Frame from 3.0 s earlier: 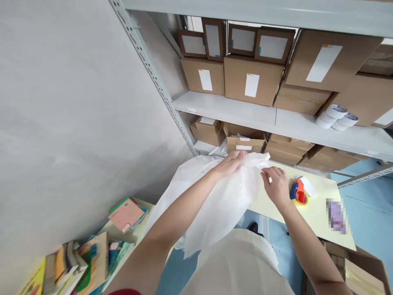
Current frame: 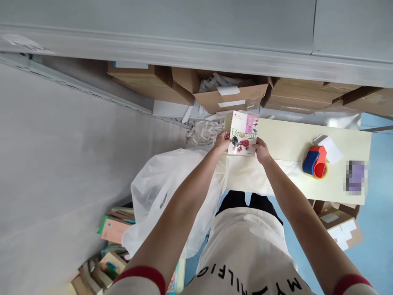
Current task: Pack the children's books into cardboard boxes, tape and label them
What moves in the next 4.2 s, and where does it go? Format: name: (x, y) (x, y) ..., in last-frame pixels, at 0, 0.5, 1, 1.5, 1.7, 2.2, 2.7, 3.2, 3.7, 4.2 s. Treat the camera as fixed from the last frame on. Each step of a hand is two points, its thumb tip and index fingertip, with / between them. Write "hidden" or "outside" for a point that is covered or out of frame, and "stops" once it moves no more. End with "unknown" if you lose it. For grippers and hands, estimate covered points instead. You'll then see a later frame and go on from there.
white foam wrapping sheet: (252, 174) (252, 174) (252, 174) (252, 174) (252, 174) (259, 171) (272, 175) (257, 169) (258, 170) (263, 170)
white and pink children's book: (243, 134) (274, 137) (292, 182) (292, 177) (293, 178) (296, 180) (304, 186) (280, 180) (281, 175) (285, 174)
left hand: (232, 140)/(233, 134) (255, 145)/(256, 137) (275, 187)/(279, 179) (278, 189)/(276, 175) (276, 189)/(275, 174) (275, 190)/(275, 175) (298, 187)/(293, 175) (265, 178)/(267, 171) (265, 175)/(265, 165) (267, 174)/(270, 167)
right hand: (252, 145)/(251, 139) (282, 151)/(282, 143) (296, 186)/(294, 180) (291, 184)/(295, 174) (293, 181)/(293, 173) (300, 188)/(300, 178) (304, 191)/(305, 189) (271, 193)/(270, 179) (278, 187)/(277, 177) (290, 179)/(291, 174)

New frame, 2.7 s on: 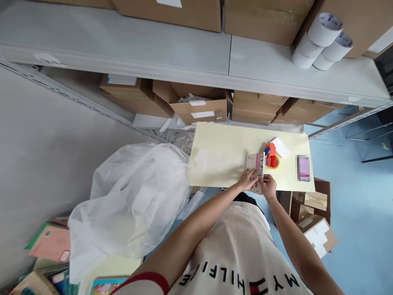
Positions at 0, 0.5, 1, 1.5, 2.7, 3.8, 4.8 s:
white foam wrapping sheet: (233, 169) (221, 166) (224, 168) (228, 167) (235, 162) (208, 138) (210, 136)
white and pink children's book: (255, 170) (237, 168) (241, 168) (243, 167) (236, 161) (208, 137) (210, 136)
left hand: (257, 178)/(254, 170) (229, 173)/(231, 167) (231, 172)/(231, 164) (233, 172)/(236, 166) (231, 165)/(227, 162) (200, 150)/(196, 148) (214, 185)/(205, 178)
right hand: (258, 177)/(260, 177) (233, 185)/(233, 173) (244, 184)/(243, 174) (251, 173)/(253, 170) (239, 175)/(245, 168) (216, 155)/(216, 146) (234, 176)/(234, 168)

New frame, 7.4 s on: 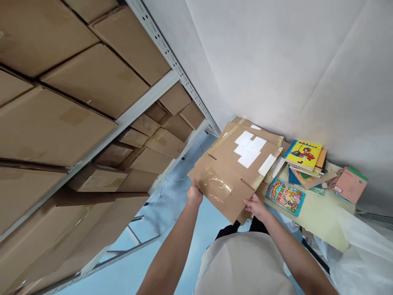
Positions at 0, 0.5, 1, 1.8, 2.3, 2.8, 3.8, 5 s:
cardboard box with white labels: (236, 168) (248, 192) (276, 247) hidden hidden hidden hidden hidden
right hand: (242, 200)/(245, 196) (251, 230)/(256, 220) outside unknown

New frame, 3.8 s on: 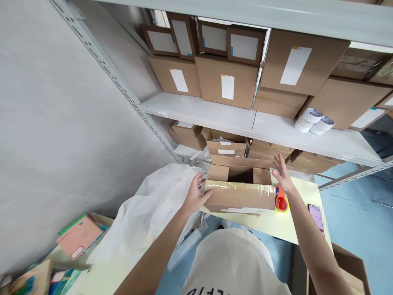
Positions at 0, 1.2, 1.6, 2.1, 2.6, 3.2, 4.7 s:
cardboard box with white labels: (239, 187) (248, 189) (247, 190) (247, 195) (249, 201) (244, 197) (241, 204)
orange and blue tape dispenser: (281, 199) (281, 199) (281, 199) (281, 199) (281, 199) (281, 199) (267, 197)
left hand: (212, 189)/(202, 172) (225, 182)/(226, 169) (227, 180)/(227, 168) (226, 187)/(226, 171) (228, 195)/(225, 181) (251, 219)/(248, 191) (255, 186)/(254, 193)
right hand: (272, 172)/(278, 155) (270, 195)/(275, 185) (269, 191)/(275, 181) (270, 205)/(277, 196) (272, 210)/(276, 199) (283, 204)/(279, 199) (268, 186)/(276, 198)

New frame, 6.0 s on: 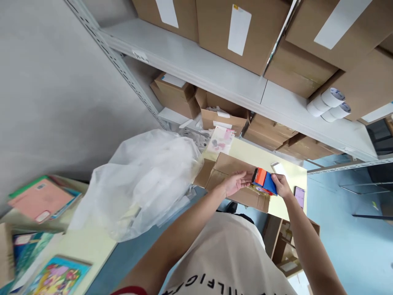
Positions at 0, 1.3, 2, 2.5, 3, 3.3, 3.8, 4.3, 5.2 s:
cardboard box with white labels: (236, 184) hidden (242, 182) (236, 178) (237, 180) (237, 180) (240, 179) (235, 181) (239, 175)
orange and blue tape dispenser: (264, 182) (258, 183) (280, 192) (276, 187) (284, 195) (287, 190) (280, 195) (285, 200) (285, 200)
right hand: (269, 173)/(274, 183) (261, 176)/(268, 189) (282, 185)/(289, 198) (279, 181)/(284, 191) (282, 188)/(289, 198) (272, 184)/(273, 189) (278, 202)/(276, 196) (251, 217)/(257, 186) (270, 178)/(270, 173)

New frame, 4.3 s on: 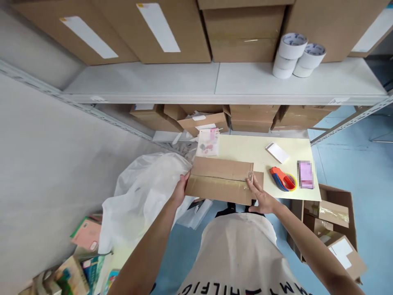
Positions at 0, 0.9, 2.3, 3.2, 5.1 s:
cardboard box with white labels: (221, 180) (229, 172) (226, 179) (236, 171) (239, 169)
right hand: (248, 209)/(247, 177) (256, 166)/(260, 160) (254, 199)/(259, 177) (252, 157)/(257, 145) (208, 198)/(202, 188)

